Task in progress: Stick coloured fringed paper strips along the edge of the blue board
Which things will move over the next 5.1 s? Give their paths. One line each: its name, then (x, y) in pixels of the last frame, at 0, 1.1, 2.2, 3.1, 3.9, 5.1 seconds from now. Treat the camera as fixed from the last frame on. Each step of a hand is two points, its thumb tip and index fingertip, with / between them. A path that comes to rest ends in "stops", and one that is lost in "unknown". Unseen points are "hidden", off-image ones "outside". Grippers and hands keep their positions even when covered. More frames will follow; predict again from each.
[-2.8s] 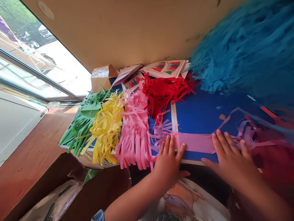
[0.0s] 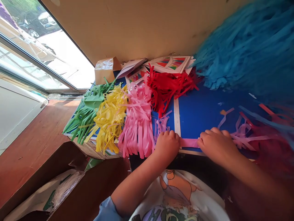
pink fringed paper strip: (190, 143) (193, 142) (191, 142) (193, 147) (193, 152) (194, 147)
left hand: (175, 140)/(174, 140) (177, 137)/(175, 136) (181, 162)/(176, 140) (186, 157)/(188, 153) (185, 154)/(183, 153) (179, 147)/(177, 147)
right hand: (201, 137)/(204, 144) (177, 163)/(180, 142) (196, 153)/(200, 138) (201, 157)/(196, 153) (205, 156)/(198, 154) (210, 150)/(208, 153)

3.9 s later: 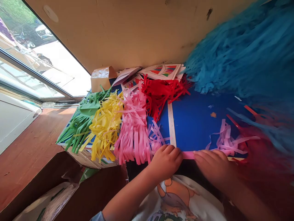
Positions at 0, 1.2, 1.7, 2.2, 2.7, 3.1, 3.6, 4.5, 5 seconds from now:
pink fringed paper strip: (188, 155) (189, 150) (187, 151) (189, 150) (188, 150) (191, 149) (187, 146) (189, 148) (191, 153)
left hand: (180, 158)/(179, 157) (174, 151)/(172, 151) (175, 151)/(172, 152) (175, 149)/(171, 149) (174, 147)/(174, 144) (181, 155)/(186, 149) (180, 158)/(185, 148) (174, 153)/(176, 148) (186, 158)/(189, 153)
right hand: (199, 159)/(193, 157) (204, 152)/(202, 155) (197, 152)/(195, 157) (204, 148)/(203, 152) (204, 145)/(203, 144) (194, 151)/(191, 144) (184, 163)/(185, 148) (195, 156)/(198, 144) (197, 161)/(191, 153)

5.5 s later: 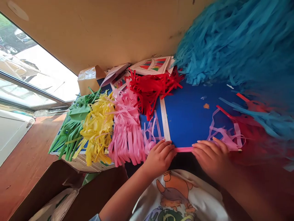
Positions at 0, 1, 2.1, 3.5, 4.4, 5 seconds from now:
left hand: (175, 153)/(176, 151) (165, 149)/(164, 149) (177, 158)/(184, 150) (177, 146)/(175, 147) (166, 146)/(163, 147) (163, 142)/(156, 137)
right hand: (195, 151)/(192, 151) (200, 145)/(201, 150) (197, 143)/(200, 138) (191, 144)/(191, 148) (203, 143)/(205, 150) (170, 162)/(166, 145)

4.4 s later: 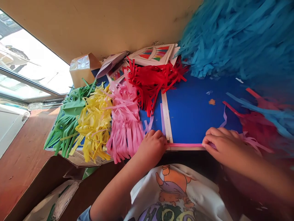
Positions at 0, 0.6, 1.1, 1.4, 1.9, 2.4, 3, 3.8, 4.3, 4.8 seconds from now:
pink fringed paper strip: (187, 145) (193, 145) (186, 145) (187, 145) (195, 149) (205, 171) (203, 175) (191, 142) (195, 151) (186, 140)
left hand: (168, 144)/(165, 145) (165, 139)/(157, 134) (165, 139)/(156, 134) (166, 141)/(161, 135) (186, 152)/(187, 151) (202, 171)/(212, 171) (195, 172)/(207, 173) (188, 147)/(188, 141) (184, 151)/(184, 151) (178, 143)/(176, 143)
right hand: (207, 142)/(208, 148) (172, 161)/(168, 143) (188, 159)/(189, 141) (195, 151)/(193, 140) (201, 157)/(197, 154) (206, 176)/(200, 175) (209, 183)/(203, 178) (196, 145)/(193, 145) (208, 152)/(206, 157) (196, 141)/(193, 143)

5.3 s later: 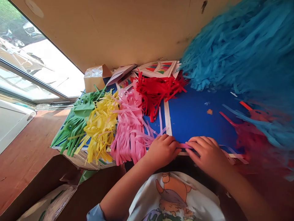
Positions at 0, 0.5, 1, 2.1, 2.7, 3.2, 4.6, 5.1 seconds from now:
pink fringed paper strip: (183, 145) (182, 144) (183, 147) (181, 151) (180, 149) (180, 148) (186, 148) (180, 152)
left hand: (179, 149)/(178, 145) (175, 144)/(174, 145) (174, 148)/(174, 148) (170, 156)/(172, 154) (167, 153)/(167, 152) (163, 147)/(161, 149) (173, 167)/(175, 149) (167, 162)/(172, 153)
right hand: (189, 146)/(186, 145) (191, 143)/(189, 146) (194, 152)/(189, 152) (196, 156)/(190, 156) (195, 150)/(195, 153) (196, 143)/(198, 148) (176, 161)/(171, 142) (194, 157)/(186, 153)

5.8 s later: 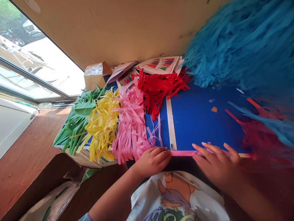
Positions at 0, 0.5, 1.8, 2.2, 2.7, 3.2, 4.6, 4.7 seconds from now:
pink fringed paper strip: (183, 153) (182, 153) (182, 152) (182, 152) (191, 152) (187, 153) (181, 151) (181, 151)
left hand: (169, 160)/(171, 156) (171, 156)/(171, 155) (164, 148)/(162, 149) (164, 148)/(163, 148) (183, 151)/(180, 151) (179, 153)/(177, 155) (162, 146)/(158, 145) (163, 146)/(156, 142)
right hand: (197, 156)/(194, 157) (196, 156)/(191, 156) (203, 148)/(205, 155) (202, 147)/(205, 154) (201, 147)/(204, 153) (196, 153)/(192, 156) (201, 148)/(212, 152) (201, 148)/(212, 148)

